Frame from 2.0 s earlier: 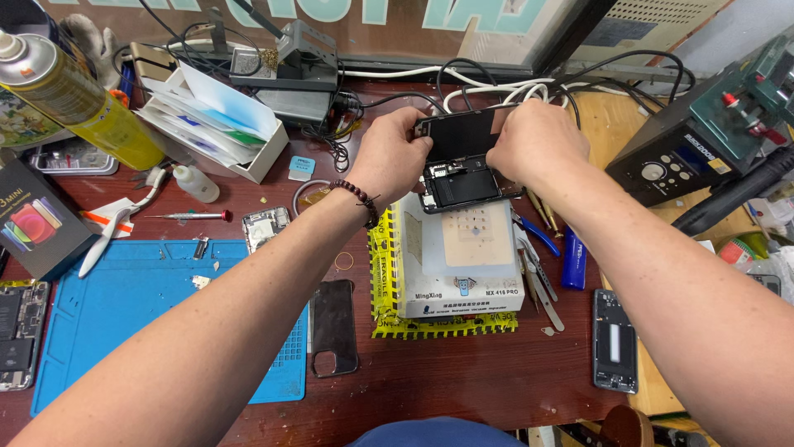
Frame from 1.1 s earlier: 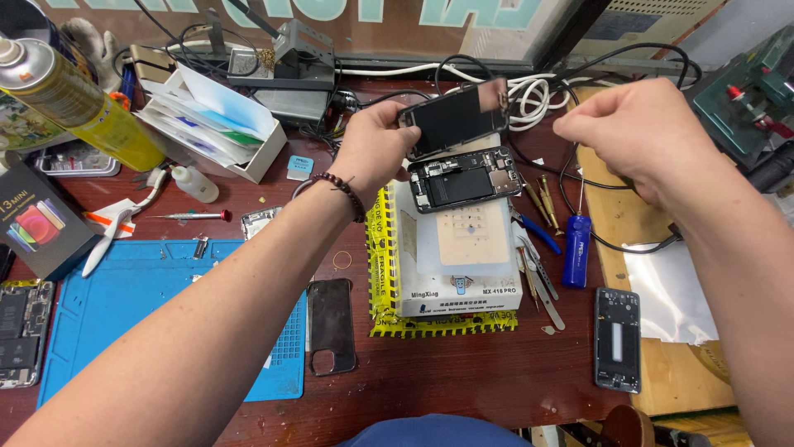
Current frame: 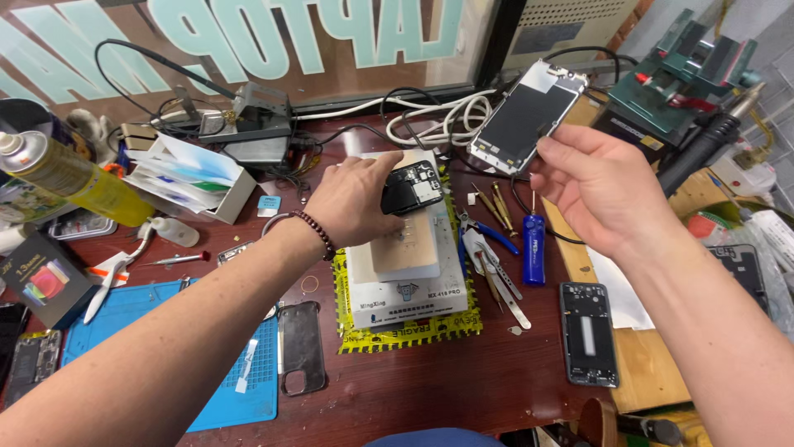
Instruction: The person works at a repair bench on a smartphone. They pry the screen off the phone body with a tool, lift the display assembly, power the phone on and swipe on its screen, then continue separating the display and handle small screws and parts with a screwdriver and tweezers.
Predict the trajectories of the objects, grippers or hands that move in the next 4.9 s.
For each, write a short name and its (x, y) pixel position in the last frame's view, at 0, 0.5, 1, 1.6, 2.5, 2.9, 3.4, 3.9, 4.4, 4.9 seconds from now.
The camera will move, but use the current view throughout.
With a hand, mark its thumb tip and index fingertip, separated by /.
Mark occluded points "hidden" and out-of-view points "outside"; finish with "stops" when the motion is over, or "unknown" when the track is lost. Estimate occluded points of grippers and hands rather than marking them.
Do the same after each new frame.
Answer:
phone display assembly: (530, 117) (516, 164) (391, 197) (398, 243) stops
open phone body with battery: (407, 189) (398, 174) (177, 286) (135, 296) (334, 172) (342, 175) (348, 176) (356, 185) (353, 187) (347, 190)
left hand: (400, 227)/(399, 154) (390, 207)/(371, 132) (200, 307)/(120, 272) (163, 313)/(79, 293) (292, 179)/(319, 163) (305, 176)/(335, 167) (311, 179)/(343, 172) (316, 184)/(349, 177) (323, 189)/(346, 181) (323, 191)/(346, 175)
right hand: (549, 143)/(536, 134) (539, 187)/(526, 177) (424, 197)/(415, 192) (416, 171)/(414, 164) (379, 142)/(354, 155) (380, 139)/(357, 150) (383, 140)/(362, 151) (392, 146)/(370, 161) (383, 146)/(362, 153) (379, 187)/(376, 172)

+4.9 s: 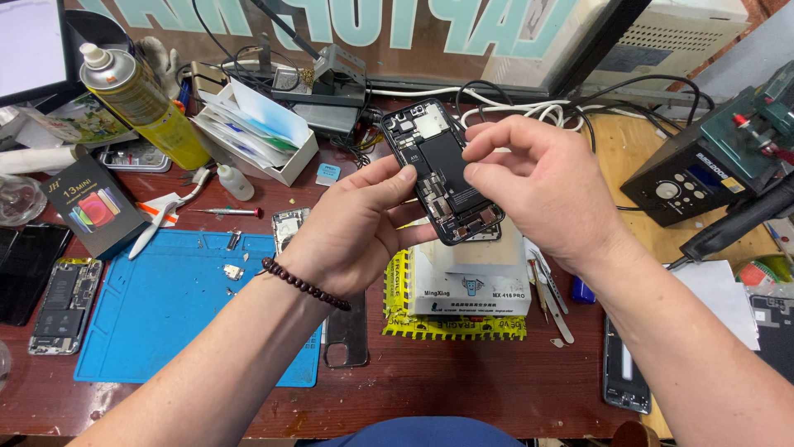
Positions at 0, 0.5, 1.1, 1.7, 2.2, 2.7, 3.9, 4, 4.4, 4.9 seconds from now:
open phone body with battery: (443, 173) (442, 169) (443, 170) (446, 172) (449, 172) (440, 168) (437, 169) (437, 171) (439, 168) (429, 163)
left hand: (410, 169)/(434, 157) (413, 168)/(435, 155) (416, 169)/(437, 158) (424, 175)/(443, 160) (430, 179)/(446, 166) (430, 177)/(446, 168) (430, 182)/(446, 173) (427, 180)/(443, 173) (418, 170)/(435, 160) (410, 165)/(428, 153)
right hand: (469, 175)/(467, 160) (454, 188)/(440, 162) (457, 188)/(448, 167) (455, 187)/(464, 174) (452, 190)/(465, 185) (445, 189)/(462, 187) (447, 192)/(458, 189) (447, 191)/(458, 184) (459, 185)/(459, 161) (446, 175)/(451, 168)

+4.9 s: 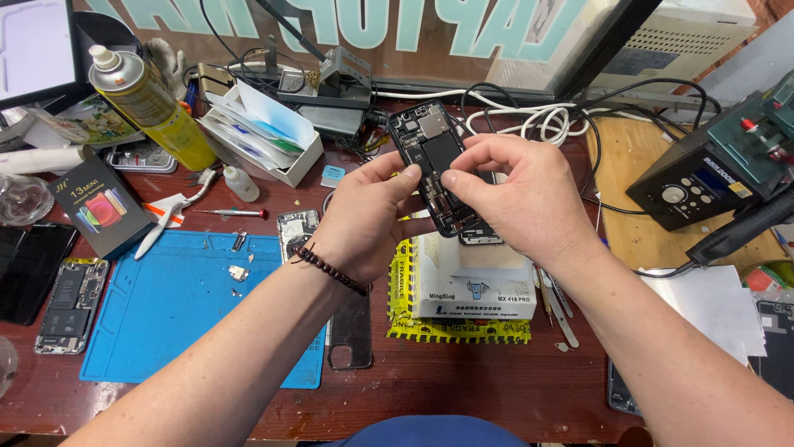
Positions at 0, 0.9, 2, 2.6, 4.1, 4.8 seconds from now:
open phone body with battery: (438, 168) (169, 278) (178, 251) (167, 277) stops
brass precision screwdriver: hidden hidden (547, 302) (547, 302) (534, 314) (614, 181)
left hand: (416, 168)/(434, 156) (146, 273)/(159, 268) (189, 256)/(172, 242) (435, 182)/(401, 156) (443, 219)/(419, 167) (595, 185)/(589, 154)
right hand: (452, 178)/(457, 171) (391, 187)/(389, 176) (553, 171)/(550, 165) (519, 215)/(514, 220) (524, 293)/(532, 286) (590, 211)/(598, 203)

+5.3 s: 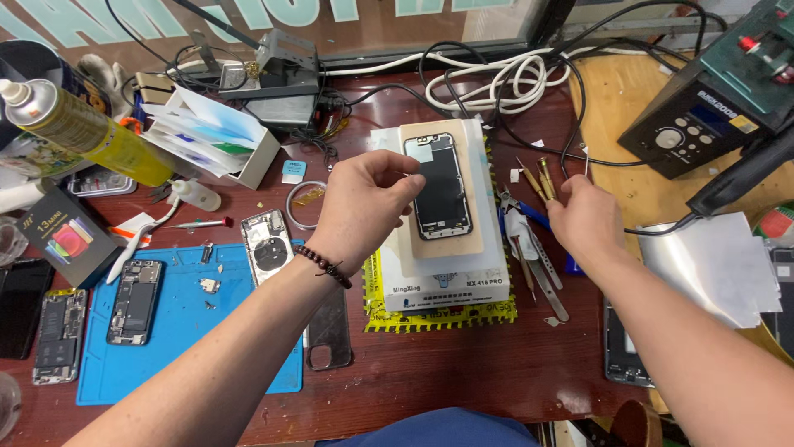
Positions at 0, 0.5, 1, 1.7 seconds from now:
brass precision screwdriver: (552, 184) (617, 145) (587, 138) (560, 215)
left hand: (419, 180)/(419, 174) (528, 171)/(535, 130) (560, 173)/(565, 164) (490, 187)/(489, 180)
right hand: (549, 208)/(563, 197) (617, 149)/(611, 143) (572, 145)/(566, 134) (546, 207)/(555, 209)

